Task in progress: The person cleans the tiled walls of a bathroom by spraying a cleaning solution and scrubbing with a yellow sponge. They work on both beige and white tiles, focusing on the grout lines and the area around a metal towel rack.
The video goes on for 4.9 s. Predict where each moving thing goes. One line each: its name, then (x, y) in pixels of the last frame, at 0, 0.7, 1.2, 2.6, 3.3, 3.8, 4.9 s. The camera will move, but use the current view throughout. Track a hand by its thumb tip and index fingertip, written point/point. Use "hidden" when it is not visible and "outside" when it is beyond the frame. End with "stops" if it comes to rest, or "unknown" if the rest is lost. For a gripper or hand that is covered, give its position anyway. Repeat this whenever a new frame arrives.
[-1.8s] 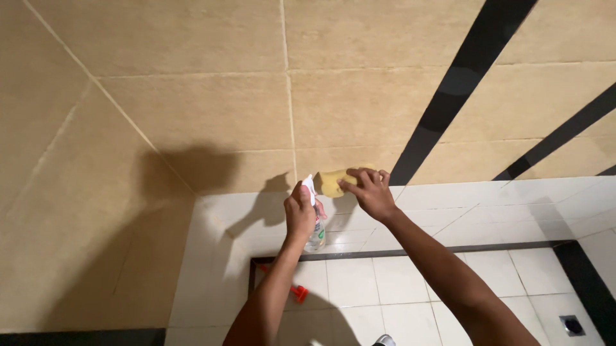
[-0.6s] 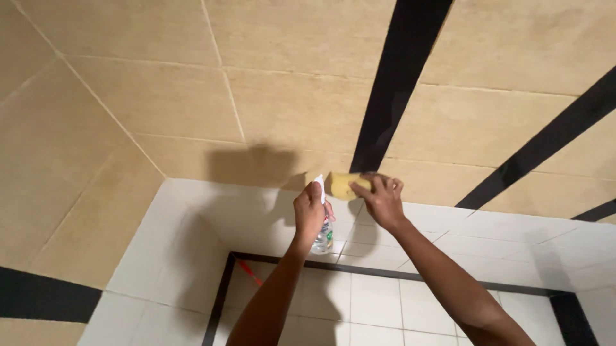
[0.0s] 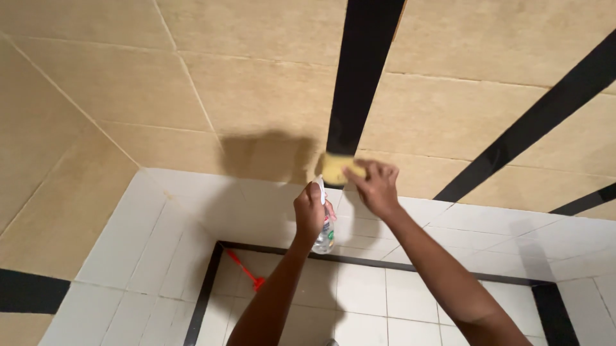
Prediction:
yellow sponge: (343, 169) (354, 142) (332, 185) (348, 245) (367, 268) (389, 264) (410, 260)
clear spray bottle with white trigger: (322, 219) (318, 227) (311, 233) (288, 293) (338, 298) (364, 294) (341, 281)
left hand: (313, 182)/(324, 197) (303, 191)/(318, 202) (295, 196)/(313, 206) (289, 270)/(296, 257) (318, 266)/(332, 247) (333, 267)/(352, 264) (333, 248)/(323, 240)
right hand: (362, 179)/(342, 170) (364, 155)/(359, 140) (346, 198)/(332, 186) (354, 266)/(357, 244) (373, 295)/(384, 269) (394, 292)/(408, 265) (418, 287)/(431, 262)

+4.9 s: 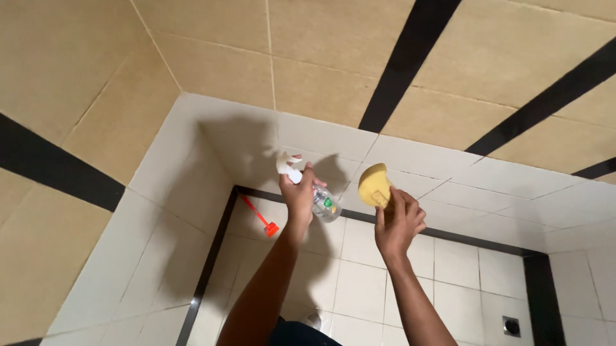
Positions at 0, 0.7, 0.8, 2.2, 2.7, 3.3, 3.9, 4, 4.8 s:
yellow sponge: (375, 186) (343, 179) (341, 177) (376, 106) (343, 150) (340, 137) (306, 143) (305, 149) (295, 120)
clear spray bottle with white trigger: (314, 193) (289, 186) (291, 187) (300, 186) (302, 192) (306, 192) (291, 193) (287, 193) (271, 196)
left hand: (311, 165)/(303, 158) (296, 163)/(292, 155) (301, 164)/(298, 165) (315, 170)/(312, 163) (317, 173)/(312, 167) (318, 173)/(311, 165) (302, 172)/(294, 164) (299, 173)/(291, 165) (285, 177)/(280, 170)
right hand: (378, 210)/(392, 188) (343, 203)/(356, 181) (340, 200)/(353, 180) (381, 124)/(384, 101) (353, 158)/(350, 149) (351, 148)/(347, 132) (323, 153)/(311, 139) (321, 158)/(310, 146) (306, 131)/(299, 118)

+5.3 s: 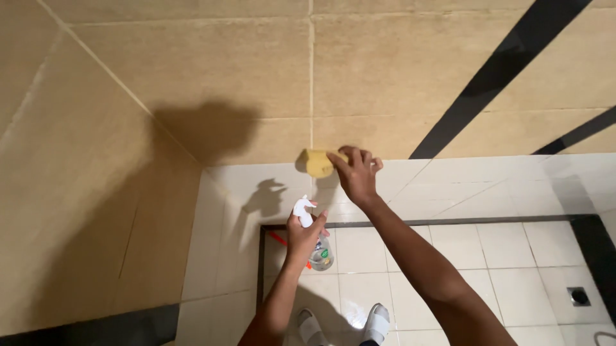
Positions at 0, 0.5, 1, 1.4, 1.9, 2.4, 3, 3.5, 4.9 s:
yellow sponge: (324, 163) (348, 64) (332, 94) (332, 128) (317, 138) (318, 130) (319, 79) outside outside
clear spray bottle with white trigger: (315, 238) (329, 229) (320, 205) (313, 188) (292, 191) (273, 144) (256, 90) (247, 92) (233, 71)
left hand: (326, 213)/(318, 206) (342, 204)/(334, 194) (332, 179)/(323, 170) (323, 162)/(314, 154) (299, 165)/(294, 156) (279, 111)/(274, 96) (258, 39)/(255, 51) (253, 51)/(243, 43) (230, 20)/outside
right hand: (338, 167)/(329, 156) (371, 76)/(362, 51) (357, 107)/(343, 90) (348, 136)/(338, 118) (335, 150)/(330, 128) (333, 144)/(329, 122) (335, 102)/(338, 71) outside outside

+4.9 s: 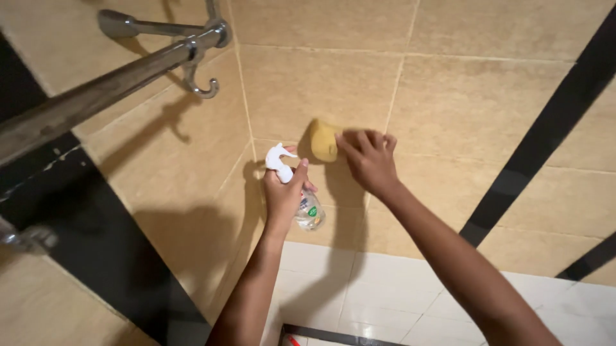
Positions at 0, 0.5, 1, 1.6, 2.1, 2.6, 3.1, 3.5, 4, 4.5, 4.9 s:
yellow sponge: (326, 141) (330, 154) (335, 102) (317, 144) (313, 137) (325, 89) (325, 93) (317, 124) (314, 81) (287, 123) (286, 157)
left hand: (306, 161)/(297, 149) (301, 148)/(296, 157) (313, 157)/(303, 153) (301, 153)/(293, 147) (305, 149)/(298, 145) (305, 156)/(297, 160) (305, 156)/(295, 158) (305, 156)/(295, 155) (298, 160)/(291, 166) (292, 158)/(280, 156) (298, 161)/(289, 158)
right hand: (350, 155)/(338, 137) (349, 163)/(338, 149) (354, 123)/(347, 96) (339, 157)/(326, 139) (340, 143)/(325, 129) (347, 108)/(336, 81) (345, 114)/(337, 91) (338, 137)/(325, 118) (339, 103)/(324, 71) (314, 132)/(297, 108) (319, 168)/(301, 151)

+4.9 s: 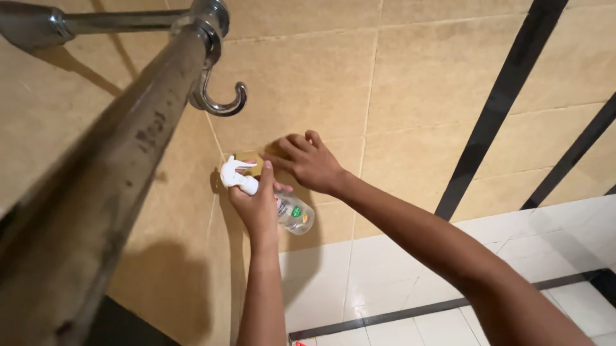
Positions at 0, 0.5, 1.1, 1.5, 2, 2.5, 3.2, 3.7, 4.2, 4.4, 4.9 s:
yellow sponge: (249, 162) (241, 74) (264, 163) (262, 98) (265, 162) (274, 130) (282, 191) (282, 96) (282, 209) (284, 214) (295, 114)
clear spray bottle with white trigger: (276, 201) (277, 207) (278, 202) (278, 203) (274, 206) (276, 213) (268, 218) (261, 224) (259, 228) (263, 230) (282, 255)
left hand: (267, 164)/(256, 162) (271, 169)/(266, 179) (272, 165)/(261, 165) (271, 168)/(261, 166) (270, 170)/(259, 169) (273, 179)/(262, 177) (264, 185)/(253, 184) (260, 192)/(248, 191) (260, 195)/(247, 192) (265, 198)/(253, 191) (287, 220)/(280, 226)
right hand: (287, 165)/(265, 153) (271, 86)/(255, 57) (301, 171)/(276, 157) (290, 115)/(274, 87) (298, 167)/(277, 152) (303, 137)/(286, 118) (312, 192)/(290, 180) (305, 112)/(292, 92) (310, 211)/(289, 201) (308, 214)/(288, 205) (319, 133)/(307, 108)

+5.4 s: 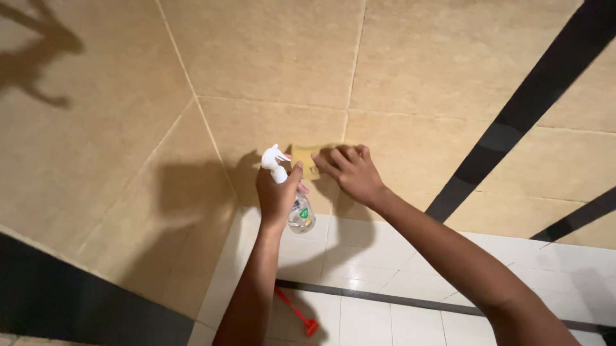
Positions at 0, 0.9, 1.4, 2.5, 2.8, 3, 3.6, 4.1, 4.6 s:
yellow sponge: (308, 161) (321, 123) (316, 173) (329, 181) (331, 203) (326, 210) (327, 263) (362, 263) (390, 251)
clear spray bottle with white trigger: (292, 194) (291, 208) (286, 210) (304, 211) (299, 245) (293, 260) (289, 312) (311, 329) (338, 317)
left hand: (301, 165)/(290, 158) (302, 177)/(291, 180) (296, 181)/(287, 175) (315, 183)/(304, 177) (311, 214)/(302, 207) (307, 230)/(297, 222) (306, 280)/(297, 269) (331, 294)/(321, 280) (359, 281)/(348, 266)
right hand: (333, 170)/(314, 153) (343, 136)/(333, 116) (340, 182)/(322, 168) (355, 190)/(336, 173) (349, 213)/(335, 197) (340, 226)/(332, 202) (341, 283)/(335, 254) (379, 289)/(372, 259) (405, 273)/(399, 241)

